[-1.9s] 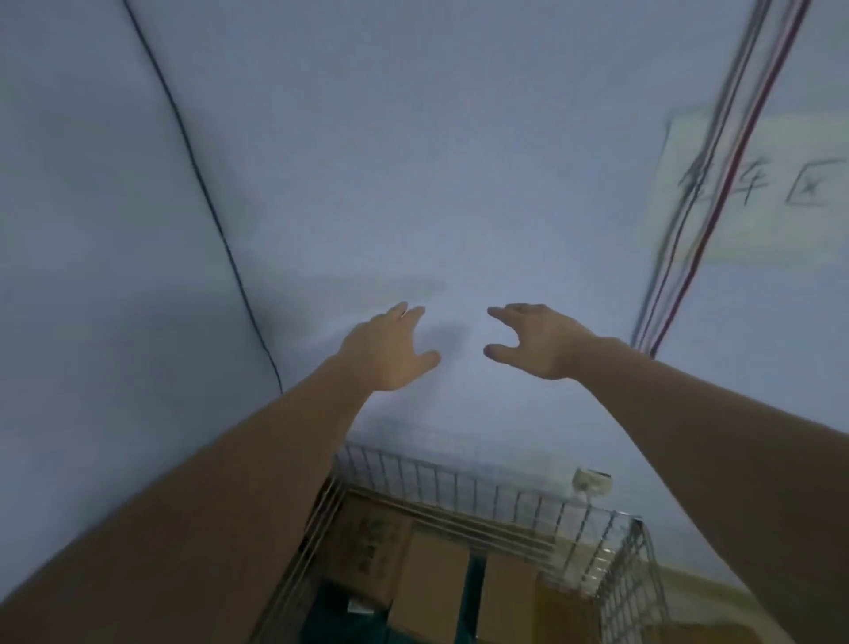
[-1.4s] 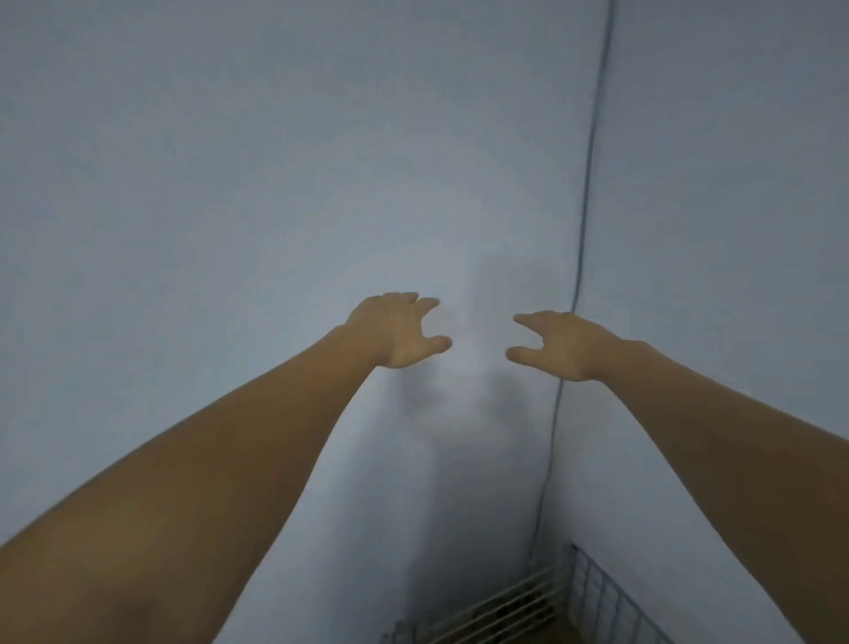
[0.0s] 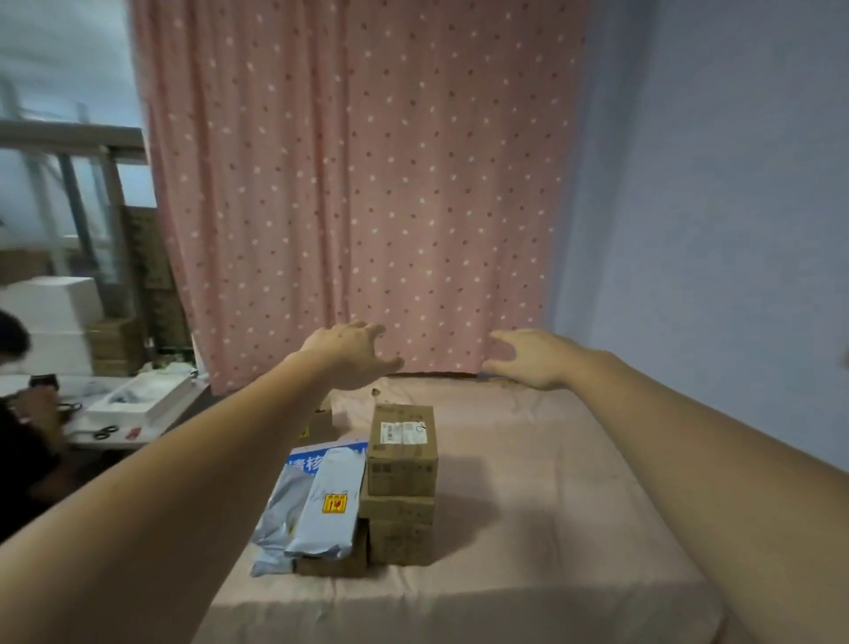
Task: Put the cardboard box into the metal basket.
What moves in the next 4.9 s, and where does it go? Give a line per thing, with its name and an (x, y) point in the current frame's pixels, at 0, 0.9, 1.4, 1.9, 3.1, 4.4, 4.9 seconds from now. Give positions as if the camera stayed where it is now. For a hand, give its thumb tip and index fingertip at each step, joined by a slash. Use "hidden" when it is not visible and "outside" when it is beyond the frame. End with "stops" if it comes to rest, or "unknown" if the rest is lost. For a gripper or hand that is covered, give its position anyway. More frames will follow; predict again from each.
cardboard box with white label: (402, 447) (406, 449) (438, 357) (558, 303) hidden hidden hidden
left hand: (406, 357)/(385, 323) (387, 425)/(364, 434) (419, 342)/(418, 358) (540, 286)/(546, 305) unknown
right hand: (480, 365)/(492, 328) (424, 428)/(426, 446) (454, 345)/(452, 354) (581, 287)/(581, 308) unknown

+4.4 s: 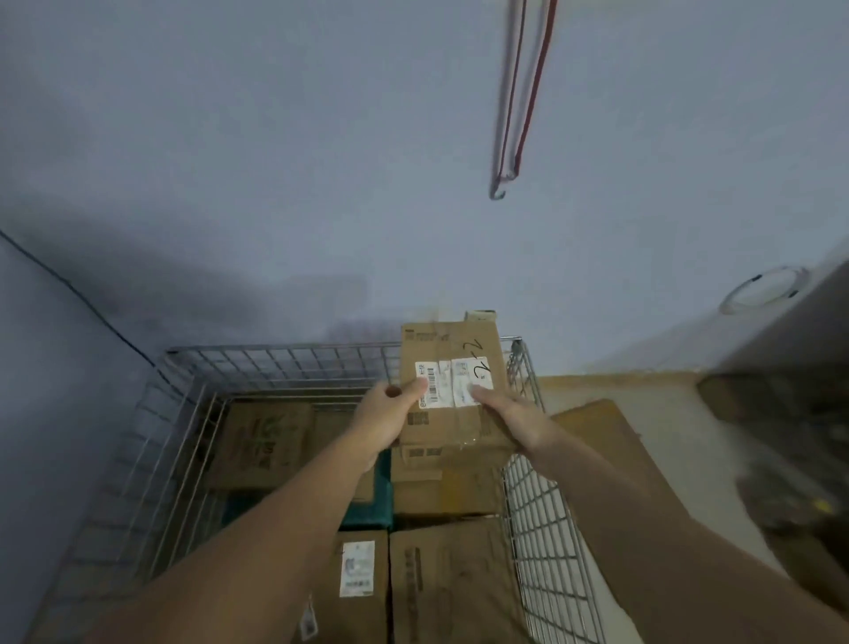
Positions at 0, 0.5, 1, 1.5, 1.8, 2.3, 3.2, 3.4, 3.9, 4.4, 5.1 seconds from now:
cardboard box with white label: (454, 385) (469, 447) (473, 440) (467, 444) stops
left hand: (426, 376)/(415, 392) (443, 449)/(441, 445) (450, 449)/(445, 444) (454, 467)/(453, 453) (427, 408)/(414, 381) unknown
right hand: (466, 388)/(475, 398) (480, 455)/(492, 453) (481, 448)/(496, 432) (478, 466)/(477, 447) (459, 407)/(457, 384) unknown

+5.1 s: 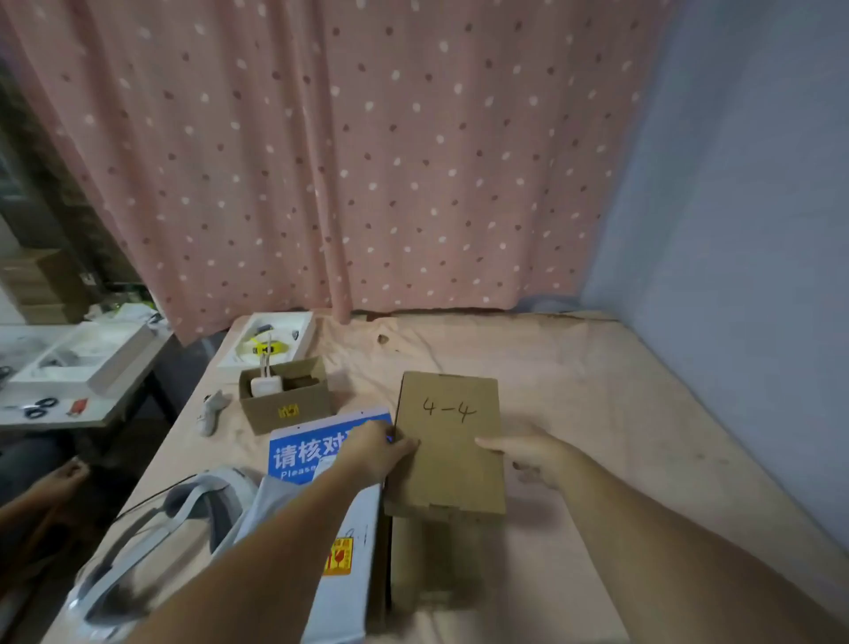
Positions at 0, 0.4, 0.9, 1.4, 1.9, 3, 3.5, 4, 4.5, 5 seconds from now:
flat cardboard box marked 4-4: (447, 442) (613, 241) outside hidden hidden hidden hidden hidden hidden hidden
left hand: (418, 440)/(401, 448) (580, 206)/(574, 229) outside unknown
right hand: (471, 438)/(490, 447) (665, 215)/(648, 239) outside unknown

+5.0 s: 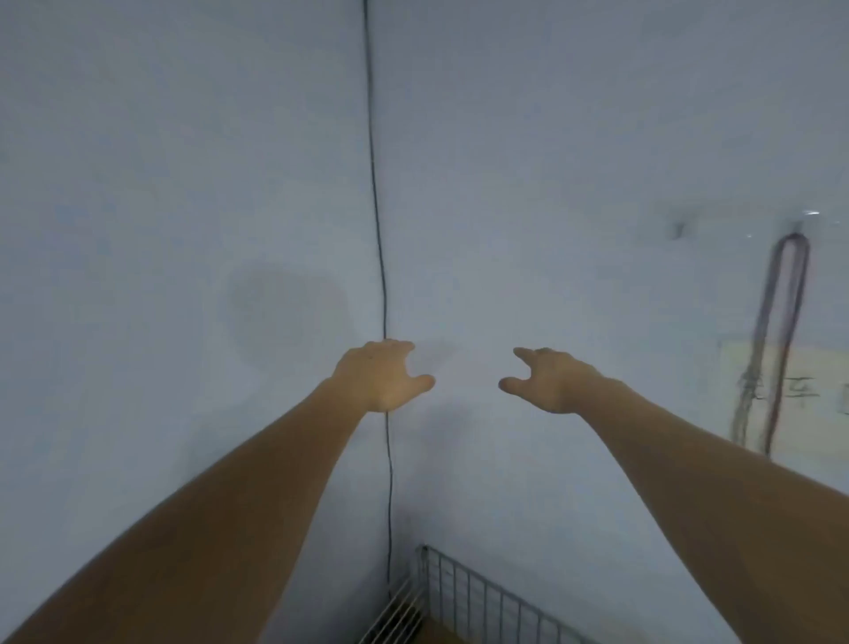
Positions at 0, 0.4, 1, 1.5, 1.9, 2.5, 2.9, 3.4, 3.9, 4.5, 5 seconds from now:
left hand: (434, 375)/(411, 340) outside unknown
right hand: (502, 378)/(519, 346) outside/(19, 448) unknown

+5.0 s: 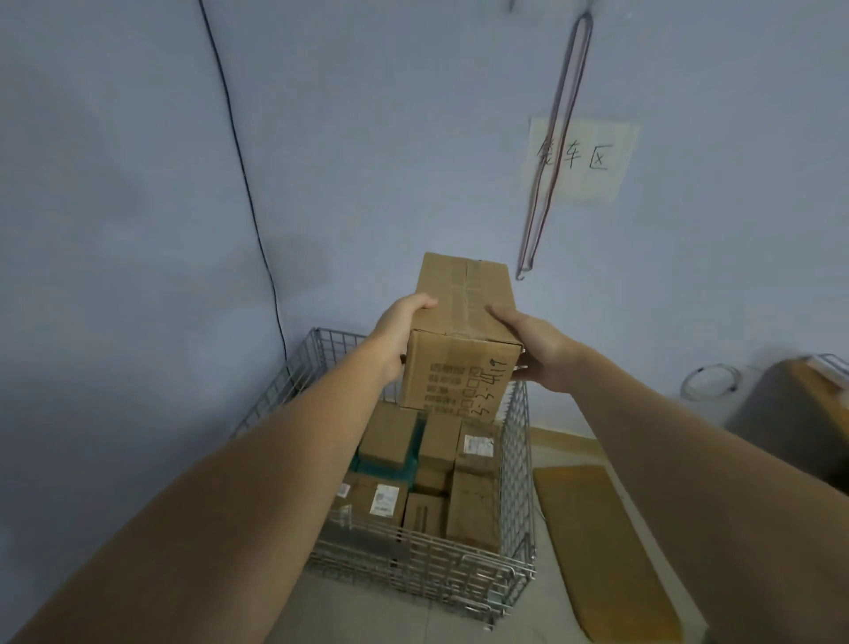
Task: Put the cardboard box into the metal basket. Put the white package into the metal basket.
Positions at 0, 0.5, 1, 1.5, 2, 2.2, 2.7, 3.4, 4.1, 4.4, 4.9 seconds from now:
taped cardboard box: (462, 335) (447, 395) (433, 486) stops
left hand: (439, 300)/(440, 313) (431, 384)/(430, 389) (424, 483)/(416, 487) (421, 482)/(415, 481) (410, 422)/(406, 408) (406, 328)/(397, 311) (321, 138)/(298, 102) unknown
right hand: (488, 305)/(481, 333) (460, 391)/(463, 403) (442, 494)/(447, 494) (442, 492)/(447, 488) (441, 413)/(457, 405) (429, 320)/(446, 308) (369, 137)/(383, 111) unknown

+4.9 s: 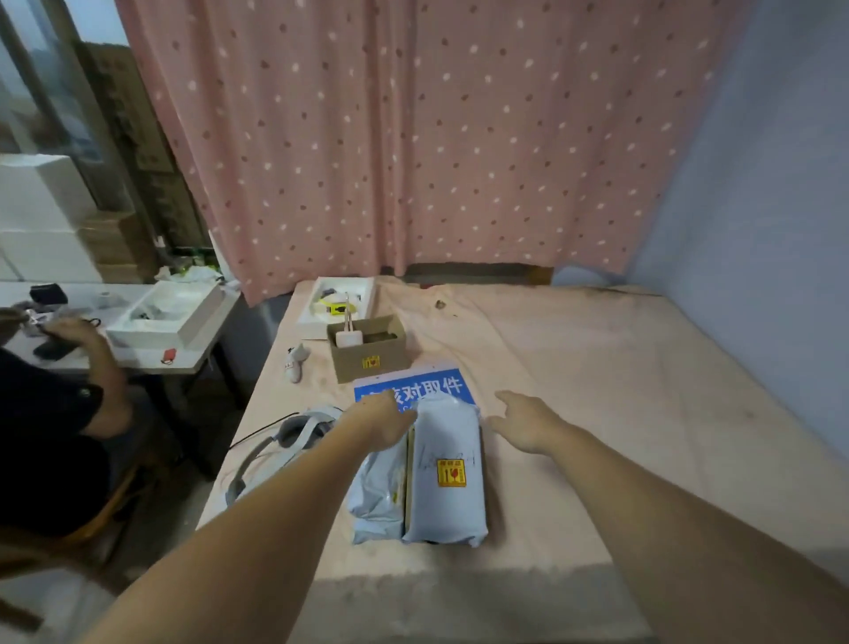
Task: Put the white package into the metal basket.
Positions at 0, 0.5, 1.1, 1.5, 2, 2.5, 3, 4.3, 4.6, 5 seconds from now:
white package with yellow sticker: (446, 470) (447, 460) (762, 308) outside hidden hidden hidden hidden hidden hidden
left hand: (413, 410)/(389, 400) (422, 457)/(417, 470) (780, 277)/(733, 281) outside unknown
right hand: (488, 420)/(501, 395) (461, 476)/(463, 474) (811, 291)/(786, 293) outside unknown

